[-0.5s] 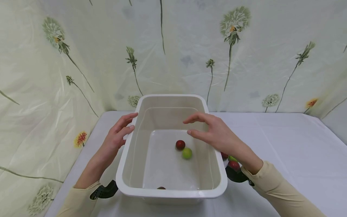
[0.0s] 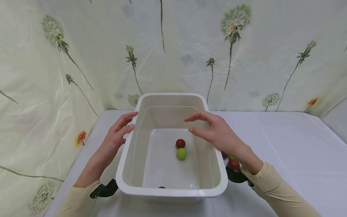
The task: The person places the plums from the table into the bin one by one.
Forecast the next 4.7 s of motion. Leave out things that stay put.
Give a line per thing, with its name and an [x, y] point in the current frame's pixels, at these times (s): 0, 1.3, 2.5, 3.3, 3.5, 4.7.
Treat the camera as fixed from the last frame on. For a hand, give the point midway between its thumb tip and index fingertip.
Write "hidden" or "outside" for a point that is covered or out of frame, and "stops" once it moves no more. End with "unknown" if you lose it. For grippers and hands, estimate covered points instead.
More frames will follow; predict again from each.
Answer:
right hand: [194, 124] [236, 128] [258, 152] [255, 156] [256, 157] [253, 150]

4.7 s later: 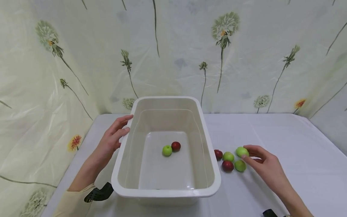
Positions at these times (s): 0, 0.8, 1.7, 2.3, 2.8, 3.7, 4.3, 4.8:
green plum: [243, 153] [232, 150] [220, 137] [218, 122] [209, 115] [185, 127] [184, 130] [183, 154]
right hand: [246, 149] [236, 146] [225, 135] [223, 121] [215, 115] [191, 127] stops

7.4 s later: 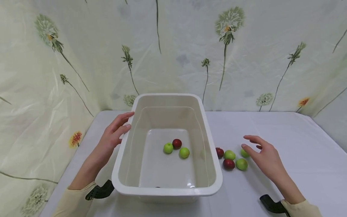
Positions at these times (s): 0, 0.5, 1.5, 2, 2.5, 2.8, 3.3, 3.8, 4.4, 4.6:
green plum: [245, 153] [245, 152] [246, 150] [243, 147] [235, 144] [231, 143] [230, 138] [227, 122] [215, 108] [209, 106]
right hand: [247, 139] [246, 146] [247, 148] [244, 143] [237, 141] [233, 141] [232, 136] [231, 121] [218, 111] [212, 110]

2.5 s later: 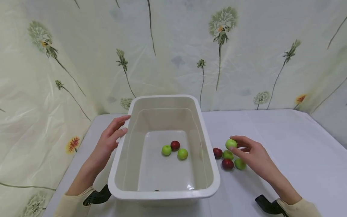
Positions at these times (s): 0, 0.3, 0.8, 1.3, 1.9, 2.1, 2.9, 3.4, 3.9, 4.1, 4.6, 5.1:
green plum: [231, 145] [227, 144] [225, 139] [220, 123] [206, 111] [199, 109] [175, 125] [142, 184] stops
right hand: [234, 141] [230, 141] [229, 136] [227, 122] [214, 112] [208, 111] [185, 126] [185, 127] [191, 121] [198, 119] [223, 124] [238, 136]

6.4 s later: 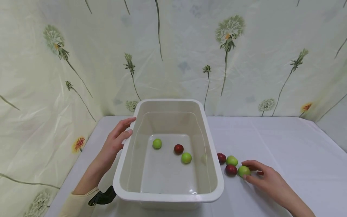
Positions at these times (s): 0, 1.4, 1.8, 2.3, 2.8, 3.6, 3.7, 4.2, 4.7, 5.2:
green plum: [244, 172] [241, 153] [233, 145] [228, 132] [215, 120] [189, 131] [189, 132] [164, 158] stops
right hand: [245, 167] [245, 150] [238, 143] [234, 131] [220, 120] [195, 130] [195, 131] [196, 131] [205, 126] [225, 131]

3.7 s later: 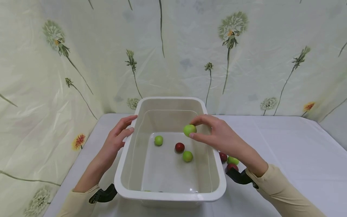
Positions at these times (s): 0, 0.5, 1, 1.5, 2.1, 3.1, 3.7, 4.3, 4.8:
green plum: [190, 130] [164, 156] stops
dark red plum: [232, 168] [232, 168] [232, 168] [232, 168] [232, 168] [233, 169] [235, 169] [236, 162] [235, 160]
right hand: [196, 130] [197, 129] [206, 125] [226, 130] [237, 148] [236, 166] [238, 166] [240, 159] [240, 157]

